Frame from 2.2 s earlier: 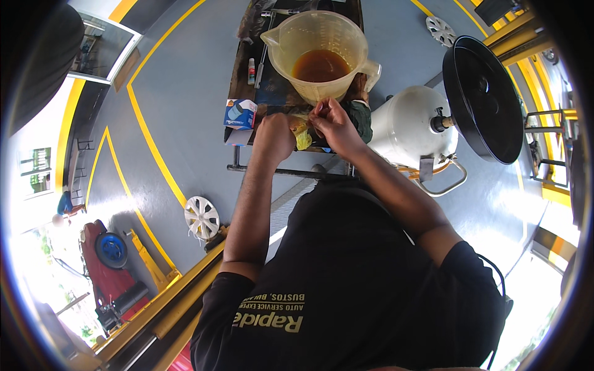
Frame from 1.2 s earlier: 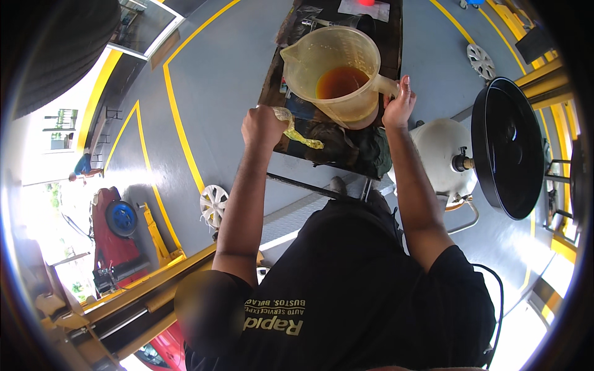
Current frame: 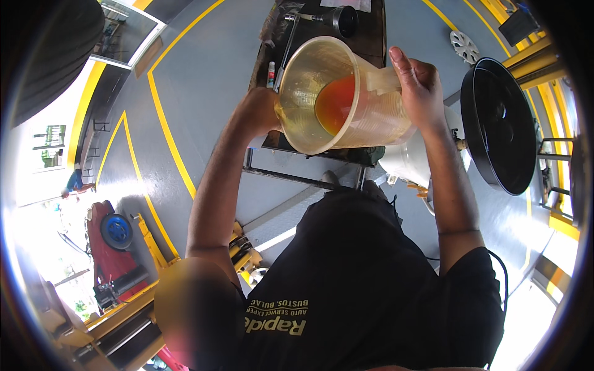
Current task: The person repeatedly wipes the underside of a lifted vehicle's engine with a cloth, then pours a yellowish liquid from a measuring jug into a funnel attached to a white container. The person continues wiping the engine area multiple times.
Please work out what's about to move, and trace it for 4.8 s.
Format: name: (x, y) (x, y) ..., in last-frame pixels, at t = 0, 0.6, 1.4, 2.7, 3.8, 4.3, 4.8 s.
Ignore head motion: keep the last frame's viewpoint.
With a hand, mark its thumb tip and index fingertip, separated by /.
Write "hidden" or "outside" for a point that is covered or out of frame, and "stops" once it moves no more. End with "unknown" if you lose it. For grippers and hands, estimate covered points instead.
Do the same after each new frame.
translucent plastic measuring jug: (342, 97) (350, 98) (357, 101) (361, 101) stops
left hand: (280, 128)/(281, 109) (281, 129)/(282, 109) (285, 122)/(287, 103) (287, 117)/(289, 103) (285, 120)/(288, 104) (287, 119)/(289, 102) (284, 114)/(290, 102)
right hand: (388, 48)/(401, 84) (369, 27)/(401, 74) (358, 23)/(388, 68) (359, 21)/(388, 63) (354, 26)/(381, 60) (356, 21)/(392, 71) (359, 31)/(378, 53)

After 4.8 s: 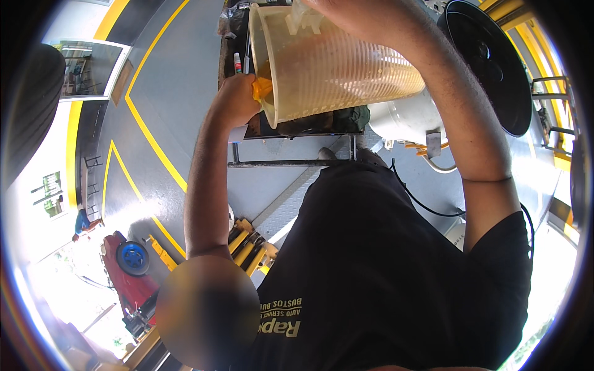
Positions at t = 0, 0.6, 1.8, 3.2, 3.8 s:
translucent plastic measuring jug: (328, 66) (331, 66) (333, 68) (326, 66) (316, 56)
narrow clear yellowish plastic bag: (261, 91) (261, 93) (261, 93) (257, 98) (248, 106)
left hand: (255, 100)/(259, 87) (254, 102)/(259, 86) (254, 100)/(258, 83) (250, 105)/(252, 86) (226, 116)/(223, 96)
right hand: outside/(328, 8) outside/(346, 13) outside/(339, 10) outside/(347, 8) (357, 3)/(365, 14)

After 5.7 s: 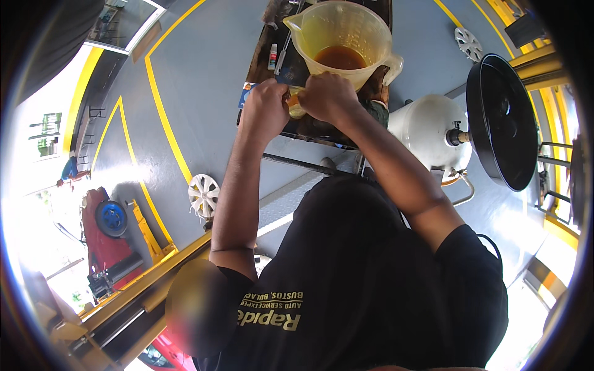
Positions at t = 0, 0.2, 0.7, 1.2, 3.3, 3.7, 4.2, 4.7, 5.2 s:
narrow clear yellowish plastic bag: (295, 102) (300, 96) (309, 103) (330, 101) (319, 105) (325, 99) (332, 115) stops
left hand: (282, 100)/(286, 93) (284, 92)/(286, 89) (291, 98)/(286, 100) (310, 86)/(305, 92) (316, 104)/(315, 98) (319, 93)/(320, 74) (318, 104)/(319, 95) (322, 96)/(321, 96) (325, 91)/(326, 100)
right hand: (303, 95)/(314, 97) (313, 89)/(325, 93) (321, 89)/(329, 90) (352, 89)/(344, 88) (312, 109)/(309, 104) (324, 102)/(320, 95) (328, 107)/(324, 103) (336, 103)/(332, 107) (333, 104)/(333, 111)

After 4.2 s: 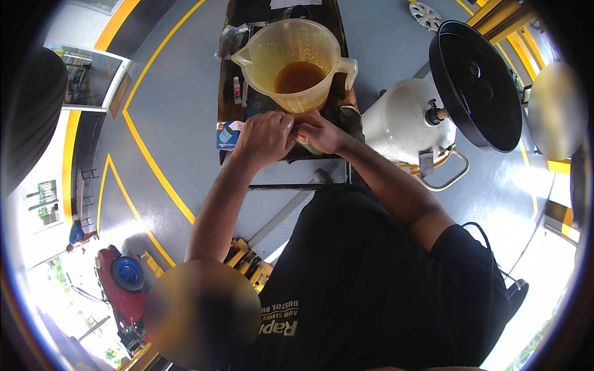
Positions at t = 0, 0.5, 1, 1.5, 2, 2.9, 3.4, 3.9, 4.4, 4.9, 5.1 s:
narrow clear yellowish plastic bag: (303, 140) (302, 143) (301, 140) (300, 132) (313, 138) (322, 144) (324, 138) (348, 135) hidden hidden hidden
left hand: (287, 133)/(285, 125) (288, 124)/(288, 125) (290, 119)/(293, 127) (304, 135)/(303, 119) (315, 127)/(315, 115) (319, 126)/(323, 127) (321, 126)/(324, 128) (353, 109)/(355, 119) unknown
right hand: (296, 135)/(292, 130) (301, 130)/(300, 132) (300, 130)/(303, 135) (298, 126)/(299, 124) (306, 123)/(307, 118) (329, 130)/(338, 123) (322, 118)/(326, 124) (373, 102)/(372, 103) unknown

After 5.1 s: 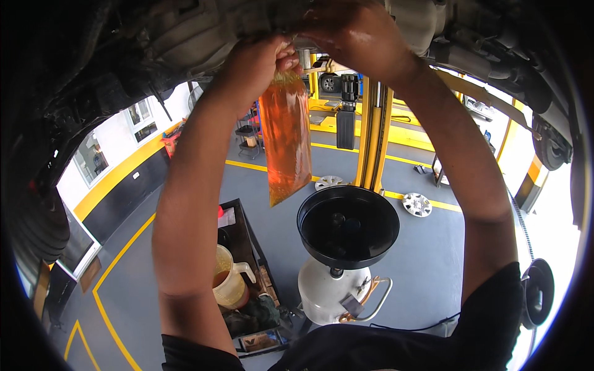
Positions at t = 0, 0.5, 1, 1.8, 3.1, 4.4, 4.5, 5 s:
narrow clear yellowish plastic bag: (286, 135) (289, 82) (288, 80) (255, 76) (258, 66) (241, 27) (241, 27) (237, 23)
left hand: (289, 34)/(280, 60) outside outside outside outside outside stops
right hand: (315, 40)/(298, 28) outside outside (234, 91)/(250, 63) (251, 61)/(252, 48) (249, 1)/outside (252, 1)/outside outside

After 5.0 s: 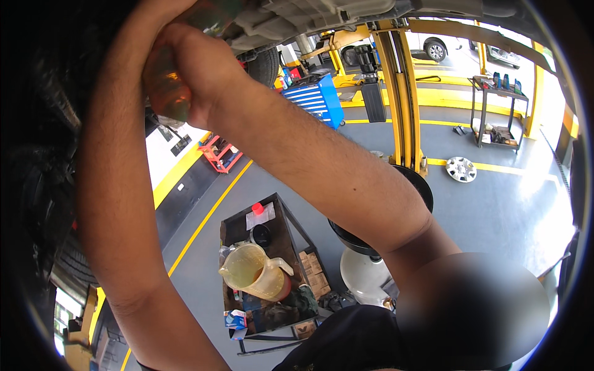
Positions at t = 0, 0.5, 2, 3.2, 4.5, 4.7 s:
narrow clear yellowish plastic bag: (176, 60) (176, 55) (193, 38) (208, 41) (250, 48) (247, 27)
right hand: (158, 38)/(157, 46) (158, 29)/(163, 35) (175, 22)/(179, 27) (191, 25)/(186, 26) (215, 99)/(216, 91) (213, 65)/(215, 63)

